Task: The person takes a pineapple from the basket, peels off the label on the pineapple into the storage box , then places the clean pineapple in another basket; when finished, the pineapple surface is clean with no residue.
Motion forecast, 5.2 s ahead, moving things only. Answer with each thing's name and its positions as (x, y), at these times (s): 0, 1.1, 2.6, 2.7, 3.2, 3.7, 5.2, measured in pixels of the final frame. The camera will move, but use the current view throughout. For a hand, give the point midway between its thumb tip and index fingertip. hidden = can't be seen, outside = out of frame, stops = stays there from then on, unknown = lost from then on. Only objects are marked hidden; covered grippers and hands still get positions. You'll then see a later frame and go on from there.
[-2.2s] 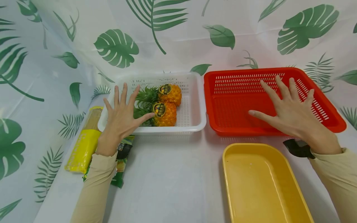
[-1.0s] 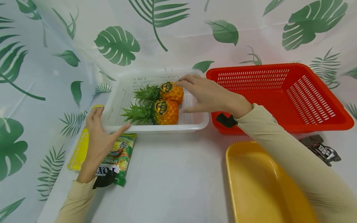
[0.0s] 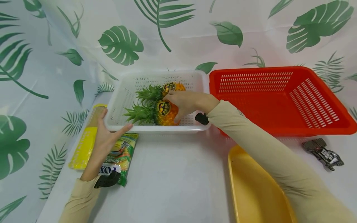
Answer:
pineapple with green-tinged body: (160, 113) (159, 113) (155, 112) (155, 110) (159, 107) (180, 151) (194, 160)
round black and gold label: (164, 108) (162, 111) (160, 110) (160, 107) (168, 105) (194, 149) (204, 156)
right hand: (174, 111) (172, 113) (167, 111) (167, 109) (173, 109) (195, 147) (207, 157)

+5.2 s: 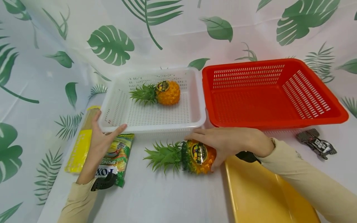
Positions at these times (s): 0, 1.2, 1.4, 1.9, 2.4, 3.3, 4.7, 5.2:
round black and gold label: (199, 153) (199, 151) (199, 151) (198, 151) (198, 150) (196, 151) (239, 159) (241, 171)
left hand: (118, 117) (171, 145) (184, 156) stops
right hand: (201, 153) (200, 151) (200, 151) (201, 152) (202, 150) (198, 153) (246, 159) (244, 168)

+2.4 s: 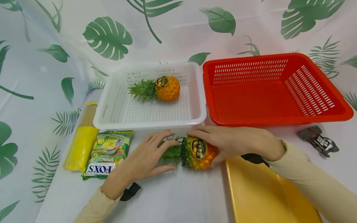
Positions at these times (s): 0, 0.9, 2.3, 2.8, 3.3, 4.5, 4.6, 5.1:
round black and gold label: (199, 148) (196, 149) (241, 158) (242, 169) (240, 172) (235, 169) stops
right hand: (202, 148) (198, 152) (248, 158) (245, 167) (244, 168) (243, 174) stops

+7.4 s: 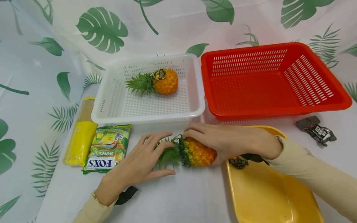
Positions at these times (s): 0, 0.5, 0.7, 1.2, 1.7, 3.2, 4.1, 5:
pineapple with green-tinged body: (189, 152) (218, 134) (245, 119) (277, 84) (283, 78) (270, 92) stops
left hand: (182, 158) (157, 125) (170, 120) (223, 121) (228, 108) (229, 105) stops
right hand: (202, 152) (233, 138) (261, 124) (296, 89) (303, 80) (290, 94) (288, 92) (292, 91)

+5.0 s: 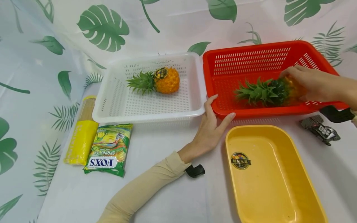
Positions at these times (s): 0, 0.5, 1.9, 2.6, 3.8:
pineapple with green-tinged body: (276, 92) (277, 93) (285, 93) stops
left hand: (231, 104) (231, 104) (136, 111) (115, 106) (115, 107)
right hand: (295, 90) (295, 93) (199, 80) (178, 69) (172, 79)

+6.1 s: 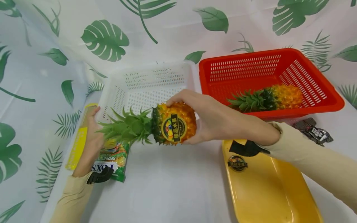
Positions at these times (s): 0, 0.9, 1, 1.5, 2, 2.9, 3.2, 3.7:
round orange pineapple: (160, 125) (187, 154) (187, 153) stops
left hand: (114, 113) (115, 114) (116, 114) (116, 114) (115, 113) (184, 153) stops
right hand: (182, 124) (204, 153) (203, 153) (202, 152) stops

